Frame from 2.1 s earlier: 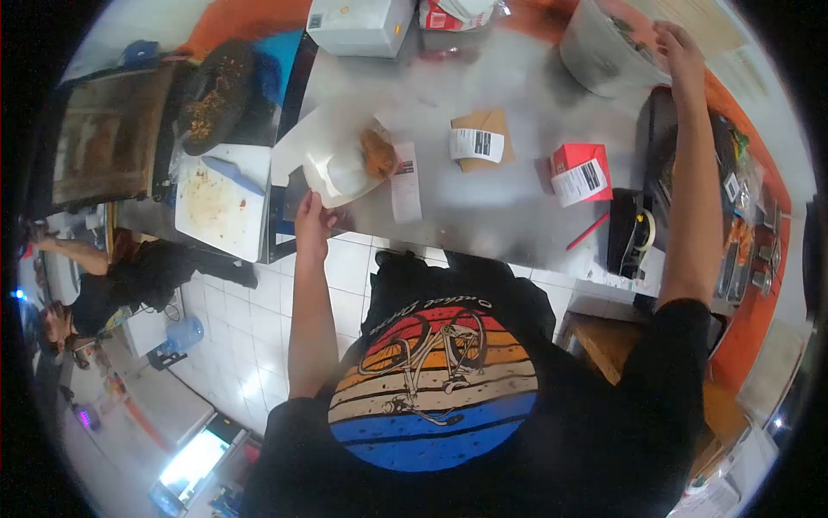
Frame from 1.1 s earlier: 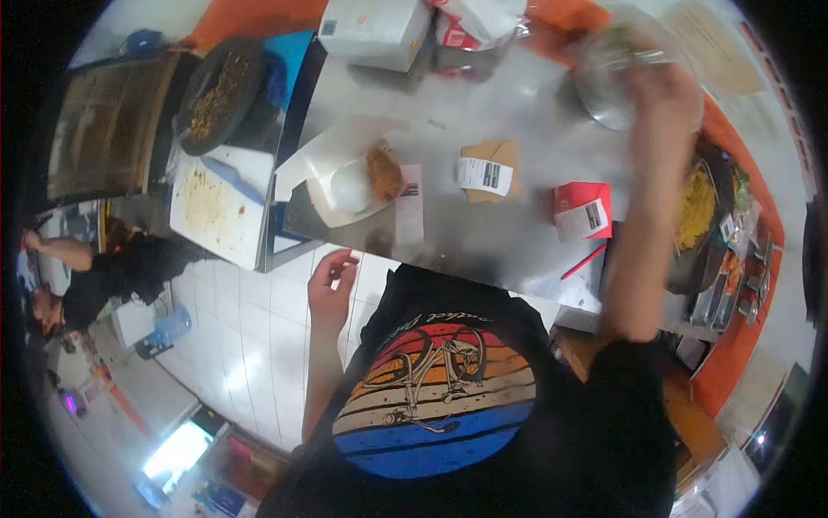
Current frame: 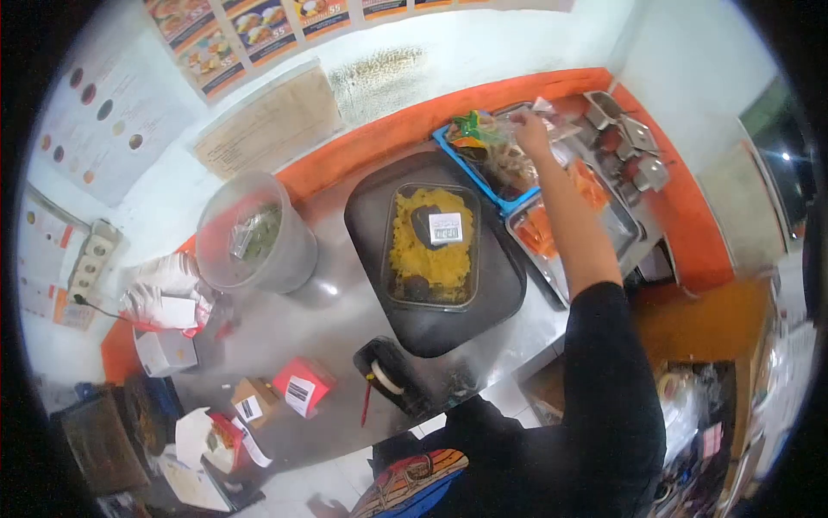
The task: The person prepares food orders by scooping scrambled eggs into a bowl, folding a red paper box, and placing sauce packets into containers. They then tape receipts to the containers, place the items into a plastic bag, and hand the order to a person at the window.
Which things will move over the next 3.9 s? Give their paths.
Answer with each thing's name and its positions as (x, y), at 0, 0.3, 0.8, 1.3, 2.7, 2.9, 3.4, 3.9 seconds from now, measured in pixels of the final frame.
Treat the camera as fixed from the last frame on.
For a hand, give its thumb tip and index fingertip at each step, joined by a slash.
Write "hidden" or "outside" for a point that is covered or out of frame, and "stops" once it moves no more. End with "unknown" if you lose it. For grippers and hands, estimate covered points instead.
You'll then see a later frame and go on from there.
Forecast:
brown sauce packet: hidden hidden hidden (526, 120) (278, 414) (284, 408) (201, 430) (213, 431)
left hand: (331, 501)/(317, 494) (395, 496)/(388, 492) (395, 494)/(395, 494) (380, 496)/(380, 493) (262, 459)/(254, 450) (274, 450)/(270, 442) (196, 456)/(198, 452) (191, 495)/(187, 466)
right hand: (514, 128)/(512, 120) (506, 117)/(501, 113) (515, 144)/(516, 140) (529, 120)/(530, 121) (261, 448)/(258, 439) (260, 447)/(256, 435) (288, 463)/(281, 448) (292, 455)/(289, 440)

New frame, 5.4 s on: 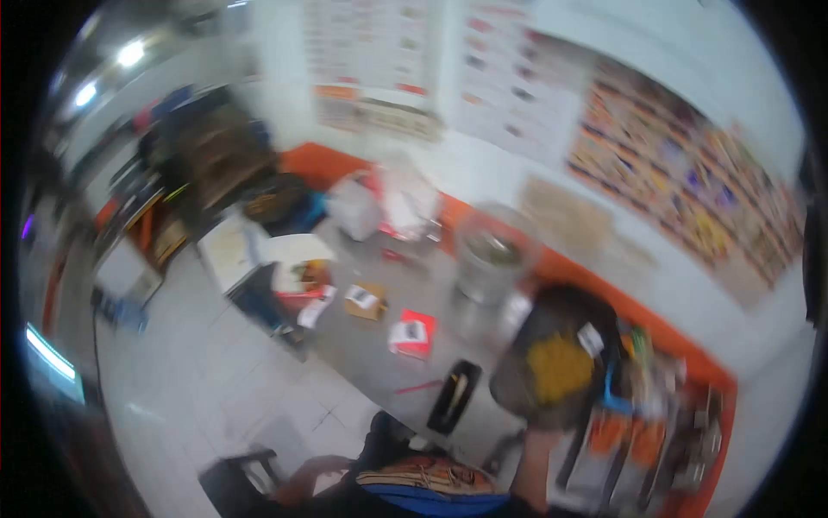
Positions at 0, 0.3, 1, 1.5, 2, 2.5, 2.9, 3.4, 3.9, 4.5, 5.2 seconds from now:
black mesh food cover: (556, 356) (557, 355) (598, 288) (616, 277) stops
metal scoop: hidden (526, 370) (528, 371) (528, 370) (550, 356) (544, 351) (538, 359) (538, 376) (557, 356) (318, 277) (330, 244)
portion of scrambled egg: hidden hidden hidden hidden hidden hidden hidden hidden (553, 348) (311, 275) (302, 262)
left hand: (343, 471)/(351, 464) (350, 386)/(343, 387) (594, 299)/(598, 308) (625, 255)/(613, 264) (569, 291)/(564, 296) (516, 358)/(522, 345) (521, 367)/(523, 350) (517, 364)/(522, 352) (448, 424)/(461, 419) (296, 370)/(303, 367) (255, 301)/(260, 297)
right hand: (543, 415)/(545, 409) (552, 423)/(548, 425) (538, 388)/(540, 388) (534, 385)/(537, 388) (552, 368)/(554, 368) (538, 369)/(544, 366) (528, 373)/(534, 372) (542, 371)/(542, 376) (562, 363)/(562, 367) (319, 277)/(322, 281) (324, 252)/(326, 254)

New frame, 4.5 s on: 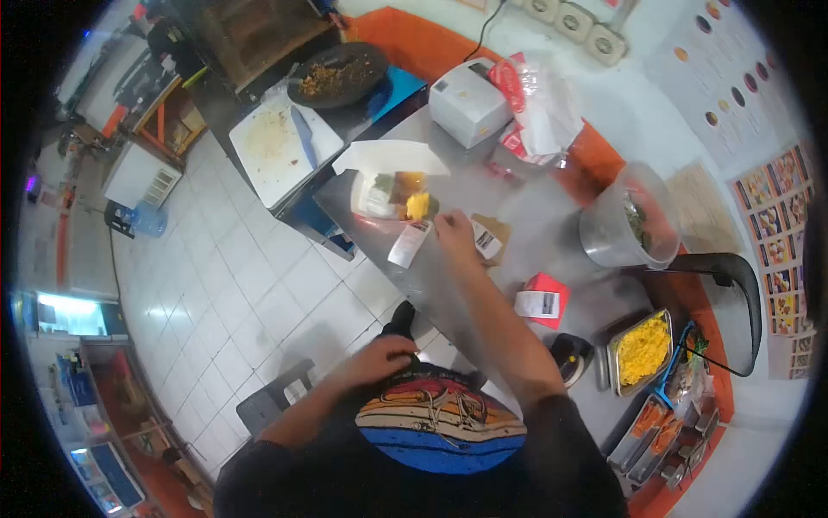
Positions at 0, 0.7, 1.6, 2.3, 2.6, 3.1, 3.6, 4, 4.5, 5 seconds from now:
cream and red paper meal box: (391, 184) (391, 184) (389, 181) (393, 200) (392, 205) (393, 206) (391, 206) (391, 208) (390, 206) (399, 205)
metal scoop: (426, 207) (460, 170) (626, 349) stops
portion of scrambled egg: (417, 206) (393, 177) (393, 177) hidden hidden hidden hidden hidden hidden hidden
left hand: (408, 360)/(414, 351) (332, 247)/(338, 238) (359, 152)/(354, 128) (356, 196)/(351, 191) (354, 191)/(348, 192) (353, 196)/(352, 185) (354, 219)/(358, 192) (352, 220)/(358, 204) (361, 225)/(368, 205) (378, 219)/(398, 196)
right hand: (436, 216)/(440, 221) (453, 184)/(455, 187) (475, 176)/(490, 152) (415, 196)/(421, 196) (418, 199)/(428, 201) (418, 209)/(424, 200) (402, 228)/(416, 195) (410, 234)/(409, 210) stops

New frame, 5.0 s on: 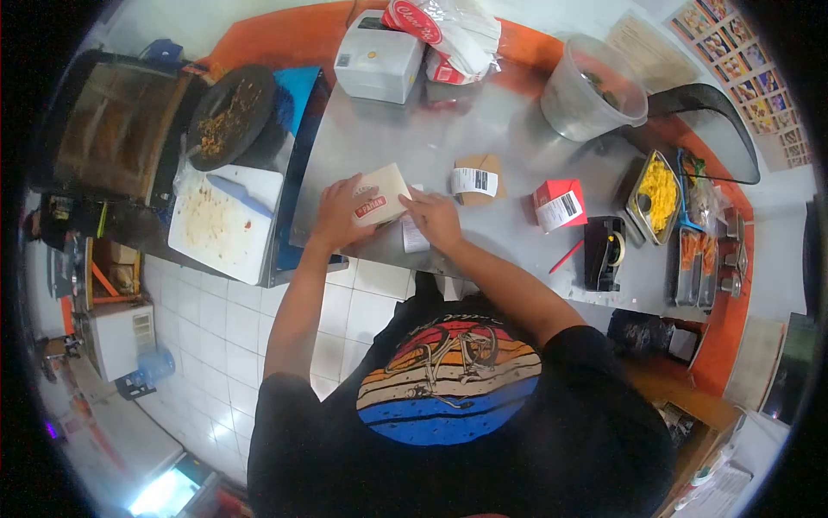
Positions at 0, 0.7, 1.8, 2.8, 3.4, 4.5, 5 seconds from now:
left hand: (373, 225)/(377, 191) (358, 234)/(360, 198) (395, 219)/(398, 189) (400, 213)/(394, 180) (398, 218)/(380, 178) (398, 214)/(376, 174) (418, 234)/(416, 233)
right hand: (411, 214)/(402, 198) (404, 217)/(402, 198) (636, 259)/(638, 258) (591, 304)/(589, 303) (395, 213)/(409, 211) (418, 223)/(441, 212) (438, 266)/(438, 254)

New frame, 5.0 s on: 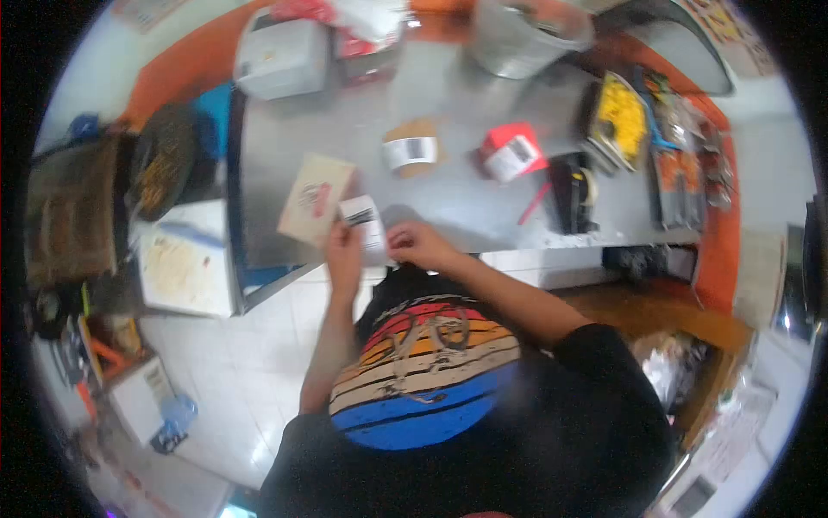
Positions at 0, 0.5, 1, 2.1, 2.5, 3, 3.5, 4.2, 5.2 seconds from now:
cream and red paper meal box: (317, 201) (322, 200) (322, 202) (315, 196) (320, 198) (322, 193) (346, 212) (616, 349) (630, 356)
small brown paper box with label: (413, 148) (413, 148) (413, 148) (413, 148) (413, 148) (410, 146) (485, 257) (628, 425) (621, 424)
white paper receipt: (365, 229) (311, 206) (312, 206) (311, 214) (310, 208) (313, 204) (341, 219) (635, 362) hidden
left hand: (358, 227)/(358, 225) (309, 208)/(301, 191) (309, 211)/(297, 194) (299, 222)/(302, 208) (301, 225)/(307, 209) (331, 225)/(308, 203) (361, 238)/(331, 220) (624, 375)/(638, 356) (655, 390)/(653, 388)
right hand: (390, 253)/(387, 240) (591, 212)/(597, 205) (596, 243)/(598, 238) (333, 208)/(333, 205) (329, 183)/(327, 160) (396, 170)/(421, 141) (483, 292)/(509, 268) (629, 420)/(627, 432) (601, 463)/(600, 464)

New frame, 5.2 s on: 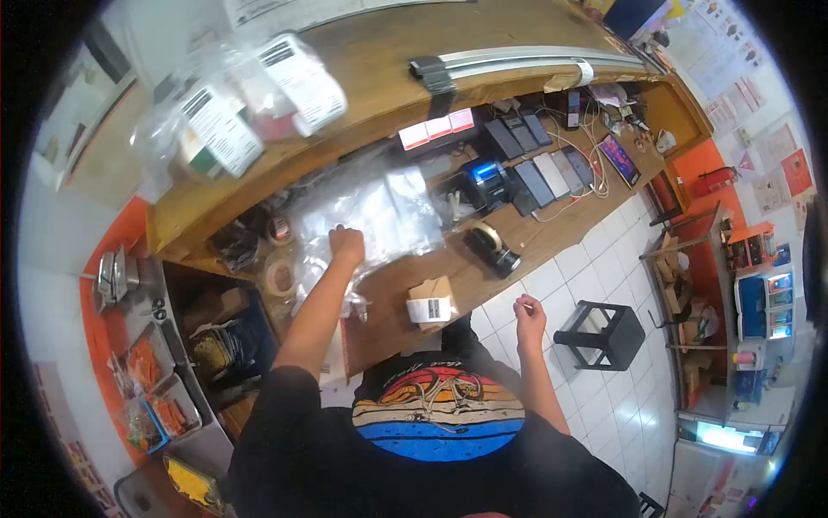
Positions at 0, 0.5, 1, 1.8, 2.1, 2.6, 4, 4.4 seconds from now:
clear plastic bag: (349, 240) (352, 257) (496, 227) (434, 360) (401, 370) (389, 363) (430, 350) (443, 350)
left hand: (355, 244)/(354, 243) (343, 212)/(344, 218) (509, 276)/(508, 272) (352, 364)/(344, 313) (331, 395)/(321, 359) (342, 395)/(339, 356) (406, 364)/(408, 357) (439, 362)/(436, 364)
right hand: (516, 305)/(518, 301) (527, 237)/(525, 234) (491, 247)/(473, 252) (537, 407)/(504, 409) (483, 410)/(463, 410) (440, 404)/(403, 405) (468, 330)/(471, 314) (442, 369)/(444, 365)

